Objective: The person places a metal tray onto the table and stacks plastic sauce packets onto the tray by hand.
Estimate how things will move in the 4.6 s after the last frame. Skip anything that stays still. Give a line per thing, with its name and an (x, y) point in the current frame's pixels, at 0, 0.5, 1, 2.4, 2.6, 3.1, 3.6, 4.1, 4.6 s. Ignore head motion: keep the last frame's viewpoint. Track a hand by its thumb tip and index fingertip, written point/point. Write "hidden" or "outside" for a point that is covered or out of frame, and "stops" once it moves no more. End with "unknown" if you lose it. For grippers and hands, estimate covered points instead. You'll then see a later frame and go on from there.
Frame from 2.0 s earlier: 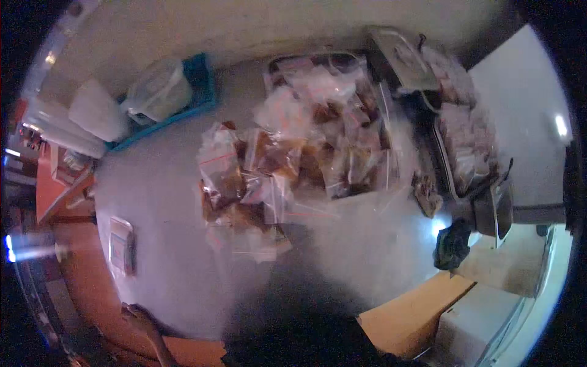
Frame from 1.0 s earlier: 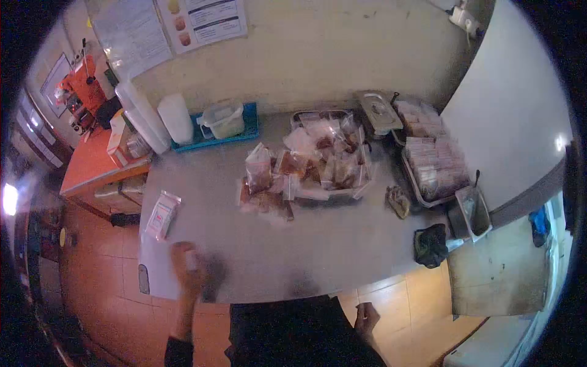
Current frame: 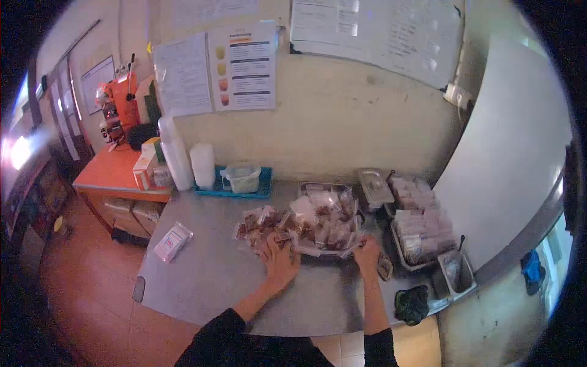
shallow steel tray: hidden hidden hidden (344, 241) (361, 262) (395, 307) (373, 321) (262, 318) (261, 313)
tray heaped with sauce packets: (326, 220) (324, 220) (324, 220) (318, 206) (317, 206) (332, 219) (326, 224) stops
left hand: (295, 254)/(288, 243) (297, 250)/(290, 243) (301, 239)/(289, 237) (311, 233)/(317, 228) (311, 231)/(316, 227) (339, 240)/(331, 242) (309, 272)/(318, 280) (201, 303)/(201, 304) (205, 302)/(208, 304)
right hand: (354, 244)/(361, 241) (352, 240)/(363, 242) (350, 246)/(361, 245) (371, 250)/(378, 234) (397, 279)/(402, 258) (437, 329)/(446, 311) (426, 340)/(435, 317) (294, 287)/(296, 279) (270, 252)/(266, 248)

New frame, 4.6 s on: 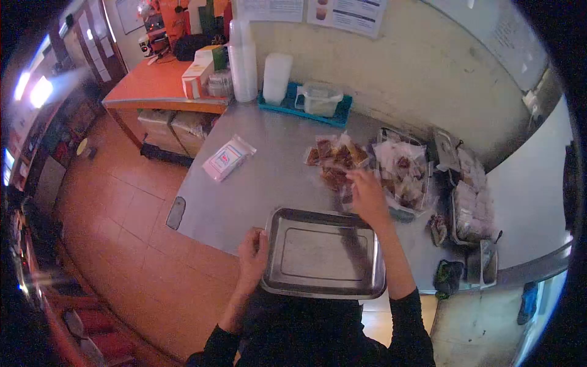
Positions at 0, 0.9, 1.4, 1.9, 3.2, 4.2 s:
brown sauce packet: (351, 195) (295, 214) (294, 214) hidden hidden hidden
brown sauce packet: hidden hidden (321, 194) (293, 216) (294, 215) hidden
brown sauce packet: hidden hidden hidden hidden (307, 156) (297, 221)
left hand: (263, 234)/(264, 237) (287, 206)/(287, 203) (285, 203)/(287, 202) (280, 201)/(282, 194) (290, 198)/(284, 181) (293, 209)/(290, 204)
right hand: (352, 187)/(347, 181) (318, 182)/(320, 174) (331, 188)/(332, 186) (297, 205)/(298, 202) (322, 144)/(328, 142) (346, 170)/(347, 166)

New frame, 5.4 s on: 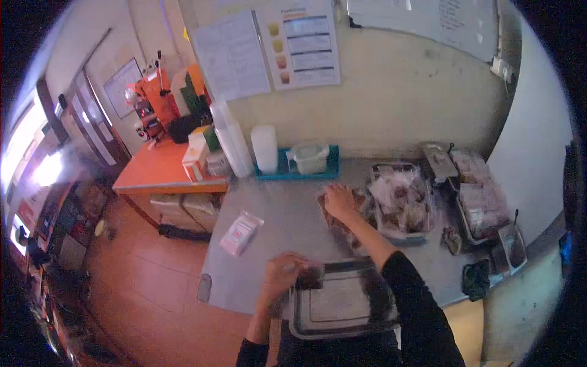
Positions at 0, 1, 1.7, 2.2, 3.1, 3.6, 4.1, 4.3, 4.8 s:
brown sauce packet: (329, 206) (310, 276) (311, 280) (312, 279) hidden hidden hidden hidden hidden
brown sauce packet: hidden (360, 239) (356, 240) (346, 240) (310, 289) (313, 287) stops
left hand: (305, 263)/(304, 261) (305, 266)/(305, 262) (309, 273)/(307, 267) (310, 271)/(305, 267) (302, 276)/(297, 268) (310, 280)/(305, 276) (309, 277)/(305, 274) stops
right hand: (325, 197)/(324, 192) (313, 287)/(313, 282) (354, 245)/(360, 235) (352, 248)/(354, 243) (321, 279)/(323, 275) (321, 259)/(323, 249) (335, 272)/(334, 262) (323, 282)/(326, 274) (328, 273)/(330, 259)

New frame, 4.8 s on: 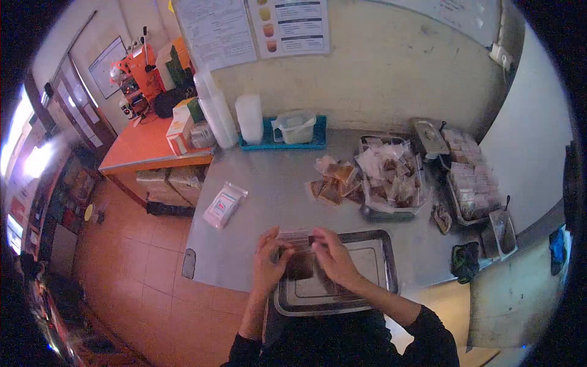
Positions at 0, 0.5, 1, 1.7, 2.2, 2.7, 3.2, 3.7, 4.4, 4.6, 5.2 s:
brown sauce packet: hidden hidden hidden (350, 192) (331, 202) (294, 267) (294, 265) (293, 265) hidden hidden hidden
brown sauce packet: hidden hidden hidden hidden hidden hidden hidden (330, 189) (292, 269) (291, 268) (295, 264)
left hand: (291, 249)/(287, 245) (288, 260)/(277, 252) (287, 257)/(281, 254) (280, 249)/(275, 247) (282, 251)/(277, 251) (278, 257)/(286, 250) (287, 256)/(288, 251) stops
right hand: (313, 246)/(315, 232) (288, 229)/(293, 225) (295, 226)/(297, 223) (354, 194)/(350, 187) (344, 199)/(345, 196) (303, 262)/(303, 257) (331, 209)/(328, 196) (340, 187)/(339, 182) (300, 262)/(300, 253) (301, 261)/(300, 252) (299, 289)/(293, 280)

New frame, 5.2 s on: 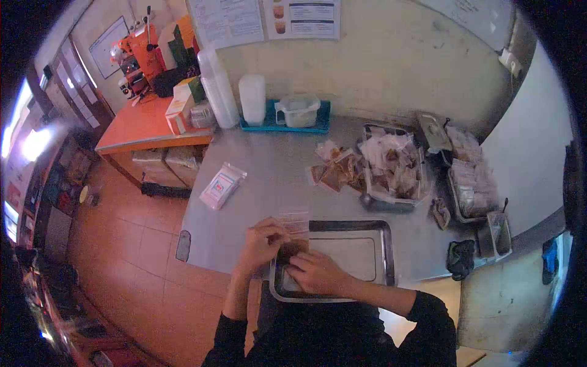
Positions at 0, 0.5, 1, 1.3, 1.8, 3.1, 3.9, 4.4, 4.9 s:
brown sauce packet: hidden (337, 173) (292, 279) (289, 259) (293, 256) (290, 255) hidden hidden hidden
brown sauce packet: hidden hidden hidden hidden (319, 173) (296, 281) (293, 263) (292, 263) hidden
brown sauce packet: hidden hidden hidden hidden hidden hidden (339, 169) (323, 183) (290, 277)
left hand: (284, 239)/(285, 235) (287, 235)/(286, 231) (286, 237)/(286, 232) (288, 241)/(287, 231) (286, 247)/(284, 238) (284, 244)/(284, 239) (288, 251)/(285, 247) stops
right hand: (297, 275)/(291, 266) (329, 184)/(331, 178) (297, 268)/(297, 260) (298, 248)/(301, 242) (299, 281)/(296, 272) (301, 271)/(302, 266) (325, 186)/(328, 180) (334, 180)/(335, 175) (299, 271)/(301, 265)

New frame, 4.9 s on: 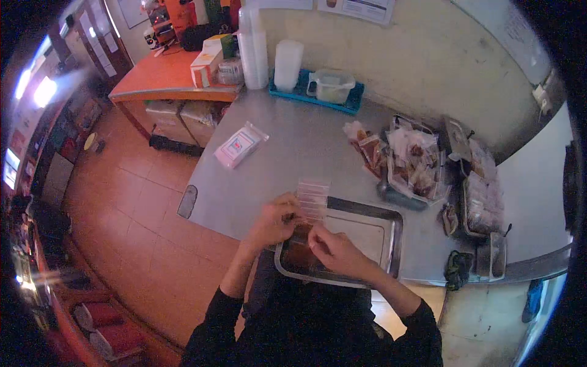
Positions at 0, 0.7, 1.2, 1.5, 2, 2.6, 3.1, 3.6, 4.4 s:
brown sauce packet: hidden (371, 145) (369, 150) (329, 221) (297, 255) (301, 250) (300, 250) hidden hidden
brown sauce packet: hidden hidden hidden hidden hidden hidden (373, 146) (323, 247) (299, 254)
left hand: (301, 219)/(302, 215) (298, 232)/(297, 225) (298, 229)/(295, 224) (296, 229)/(293, 224) (294, 231)/(296, 225) (298, 241)/(298, 234) (297, 240)/(297, 236) (294, 238)/(297, 232) (297, 236)/(298, 229)
right hand: (311, 246)/(313, 240) (366, 156)/(365, 144) (377, 145)/(378, 138) (344, 210)/(347, 205) (304, 250)/(306, 240) (359, 159)/(360, 154) (375, 146)/(370, 136) (327, 225)/(330, 227) (305, 236)/(310, 224)

